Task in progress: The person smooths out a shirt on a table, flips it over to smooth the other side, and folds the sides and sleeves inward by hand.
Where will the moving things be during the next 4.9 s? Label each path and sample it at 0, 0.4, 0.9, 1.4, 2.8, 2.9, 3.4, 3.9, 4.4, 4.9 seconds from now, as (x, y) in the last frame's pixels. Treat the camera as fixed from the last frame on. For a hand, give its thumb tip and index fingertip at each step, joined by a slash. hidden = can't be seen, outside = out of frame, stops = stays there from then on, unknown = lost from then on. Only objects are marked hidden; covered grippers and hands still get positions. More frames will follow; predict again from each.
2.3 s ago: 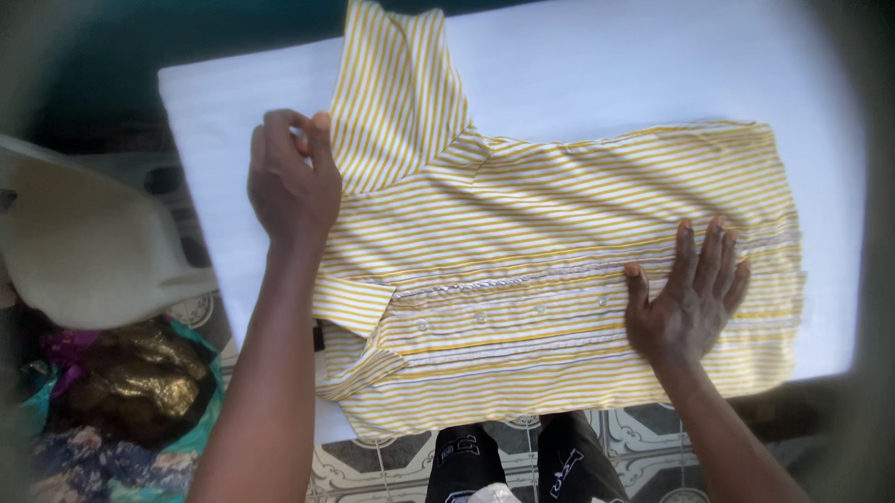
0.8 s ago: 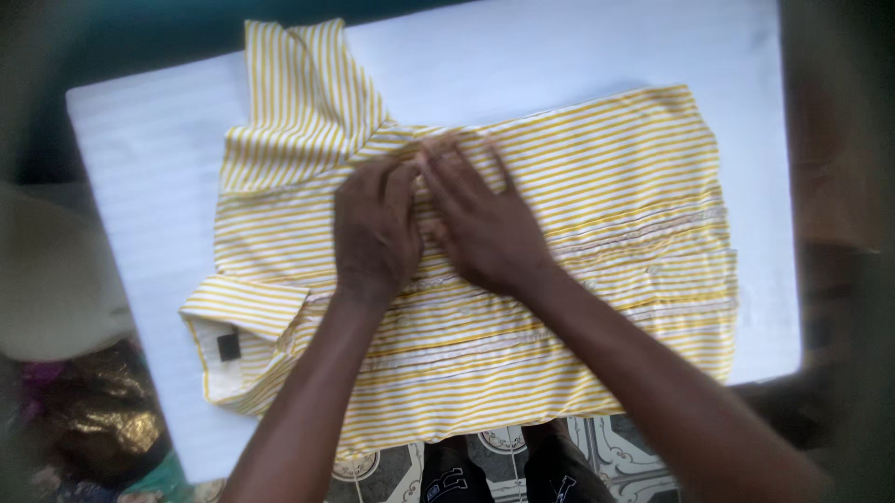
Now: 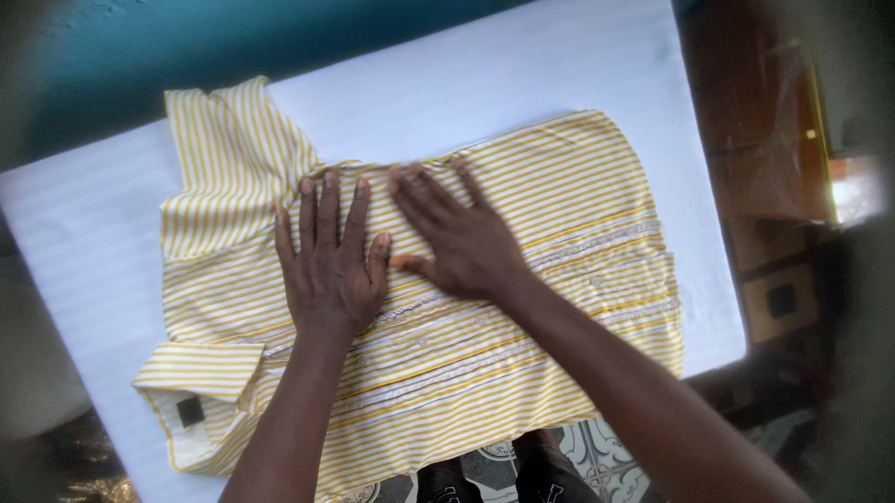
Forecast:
yellow and white striped shirt: (427, 314) (438, 302) (436, 304) (430, 312) (407, 288) (410, 289) (406, 289) (401, 289) (414, 290) (431, 290)
left hand: (385, 234)/(361, 180) (388, 233)/(357, 181) (387, 232)/(359, 180) (392, 236)/(362, 184) (294, 291)/(247, 229) (253, 293)/(219, 236) (200, 294)/(168, 300) (196, 288)/(158, 292) (331, 246)/(292, 193) (383, 223)/(363, 168)
right hand: (398, 266)/(396, 185) (615, 77)/(691, 17) (544, 127)/(589, 55) (394, 209)/(425, 135) (395, 199)/(431, 124) (394, 199)/(430, 123) (393, 196)/(429, 119) (395, 193)/(432, 116) (400, 195)/(440, 117) (555, 141)/(604, 73)

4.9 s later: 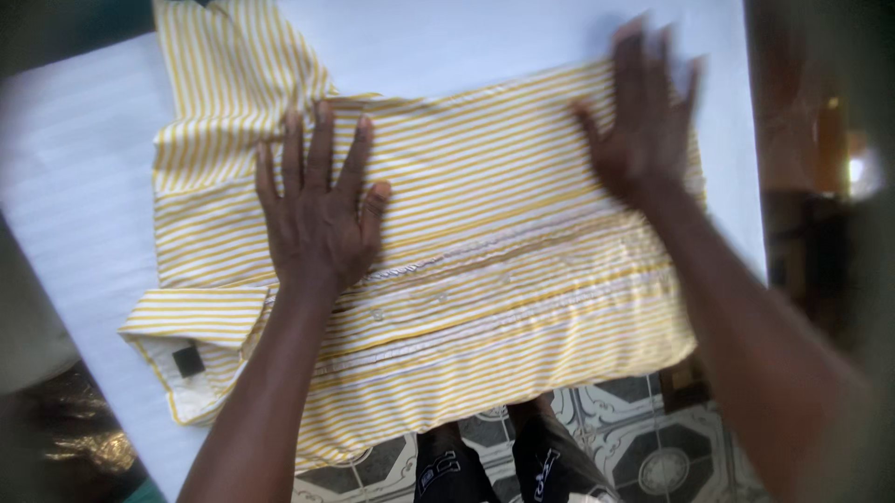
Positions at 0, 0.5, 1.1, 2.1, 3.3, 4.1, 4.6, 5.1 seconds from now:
yellow and white striped shirt: (434, 258) (437, 250) (435, 226) (442, 242) (425, 249) (412, 254) (414, 244) (408, 247)
left hand: (385, 183)/(365, 120) (375, 167)/(360, 110) (478, 281)/(437, 226) (478, 276)/(446, 222) (368, 261)/(295, 214) (367, 252)/(299, 206) (370, 257)/(300, 211) (373, 255)/(303, 207)
right hand: (572, 102)/(627, 29) (451, 320)/(463, 245) (564, 266)/(605, 179) (481, 235)/(506, 170) (473, 241)/(494, 178) (409, 318)/(434, 230) (377, 345)/(389, 265) (395, 320)/(431, 240)

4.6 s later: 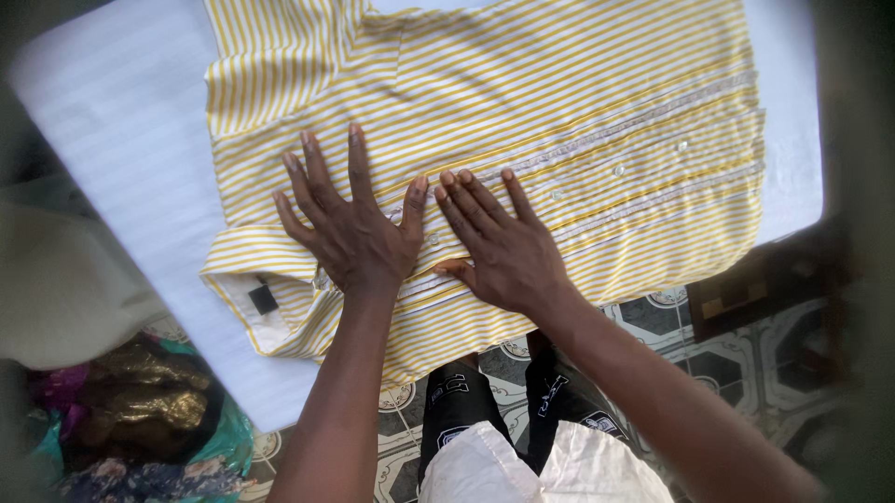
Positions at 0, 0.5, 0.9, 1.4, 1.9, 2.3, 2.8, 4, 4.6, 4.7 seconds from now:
yellow and white striped shirt: (468, 161) (462, 166) (463, 173) (470, 180) (466, 191) (469, 180) (453, 189) (490, 206) (461, 126) (467, 116)
left hand: (422, 178)/(350, 127) (426, 175)/(353, 124) (424, 177)/(350, 128) (377, 147)/(305, 89) (249, 136)/(238, 97) (251, 284)/(207, 281) (246, 280)/(217, 255) (234, 163)/(222, 180) outside/(131, 18) outside
right hand: (433, 270)/(442, 187) (449, 245)/(484, 159) (455, 245)/(481, 149) (451, 243)/(482, 149) (455, 246)/(482, 151) (453, 237)/(481, 147) (457, 239)/(483, 147) (621, 30)/outside outside outside

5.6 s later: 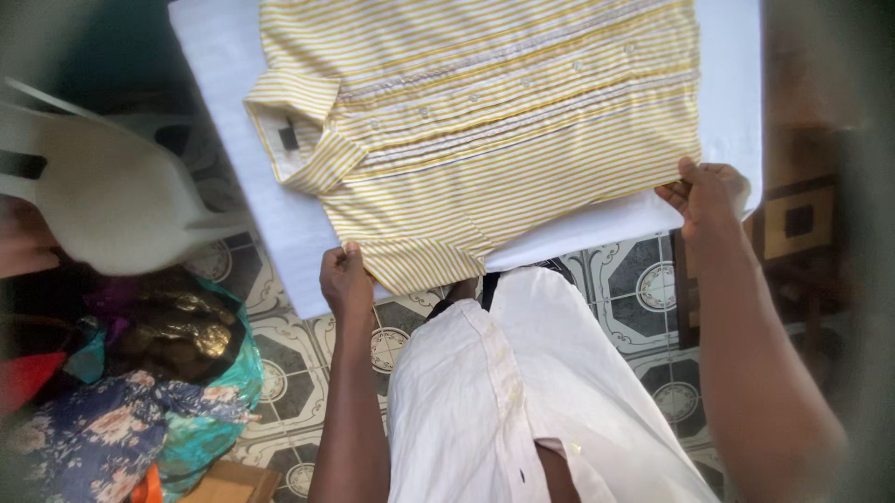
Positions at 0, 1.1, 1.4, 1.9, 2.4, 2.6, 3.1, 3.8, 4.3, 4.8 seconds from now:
yellow and white striped shirt: (482, 105) (486, 105) (481, 97) (493, 107) (511, 227) (526, 298) (569, 412) (545, 404) (472, 180) (456, 167)
left hand: (353, 244)/(357, 252) (344, 225)/(326, 239) (329, 211)/(332, 223) (325, 205)/(342, 191) (262, 347)/(280, 276) (264, 426)/(269, 351) (344, 435)/(338, 374) (280, 443)/(280, 385) (289, 122)/(297, 122) (340, 196)/(345, 220)
right hand: (681, 163)/(682, 170) (660, 133)/(697, 135) (665, 129)/(674, 133) (687, 119)/(669, 120) (854, 227)/(794, 176) (841, 292)/(795, 249) (777, 354)/(744, 334) outside/(891, 218) (665, 56)/(644, 57) (622, 91)/(622, 112)

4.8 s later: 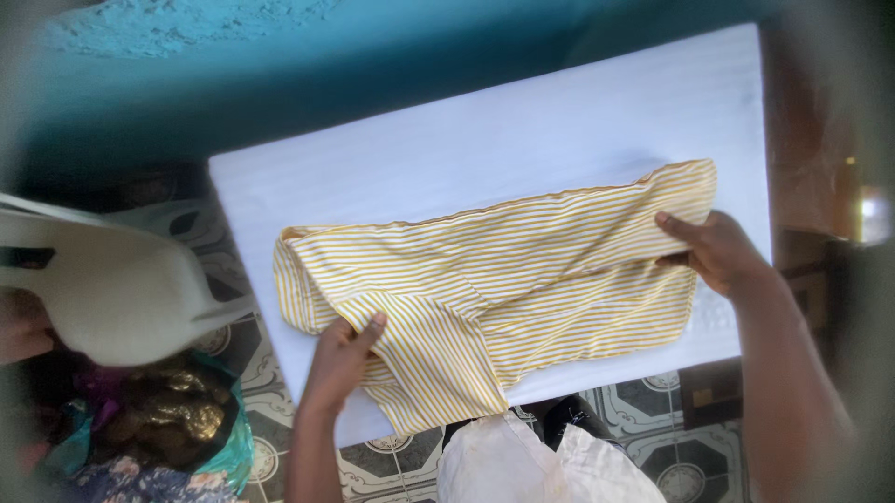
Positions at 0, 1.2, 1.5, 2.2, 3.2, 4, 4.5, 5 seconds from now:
yellow and white striped shirt: (496, 279) (471, 239) (470, 221) (469, 231) (475, 232) (489, 250) (486, 233) (476, 242)
left hand: (383, 314)/(384, 331) (369, 284)/(373, 282) (304, 279)/(278, 275) (354, 405)/(363, 395) (347, 378)/(350, 385) (413, 357)/(404, 352) (497, 307)/(471, 272) (510, 284)/(466, 247)
right hand: (664, 213)/(659, 224) (616, 293)/(655, 292) (624, 292)/(644, 296) (637, 296)/(643, 297) (633, 301)/(636, 301) (604, 291)/(638, 266) (673, 261)/(723, 222) (564, 254)/(597, 193)

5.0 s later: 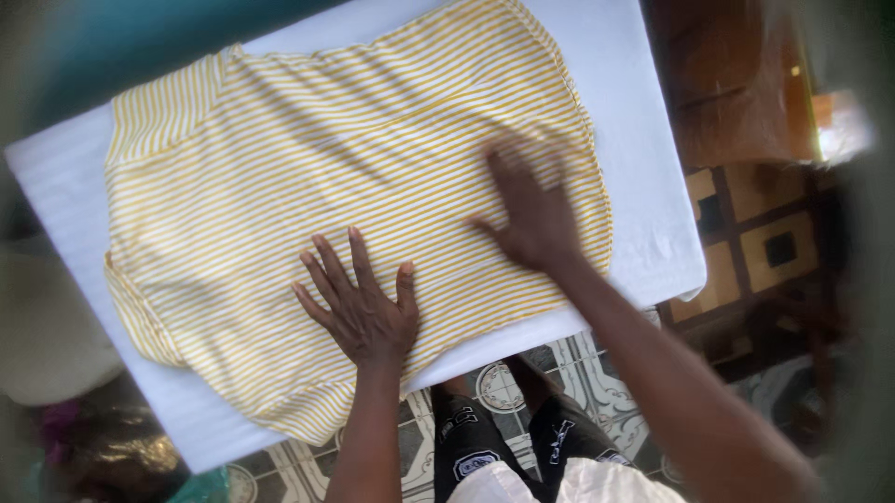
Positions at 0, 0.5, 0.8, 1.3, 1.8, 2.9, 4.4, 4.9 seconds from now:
yellow and white striped shirt: (364, 224) (368, 226) (368, 221) (367, 210) (374, 205) (367, 207) (386, 214) (377, 229)
left hand: (407, 263)/(349, 230) (419, 268)/(359, 231) (421, 268)/(359, 233) (424, 263)/(362, 225) (422, 260)/(361, 223) (421, 267)/(356, 230) (378, 280)/(327, 241) (325, 299)/(284, 266)
right hand: (468, 220)/(494, 147) (404, 250)/(384, 174) (511, 18)/outside (432, 46)/outside outside (395, 171)/(398, 83) (447, 240)/(499, 170) (450, 249)/(501, 179)

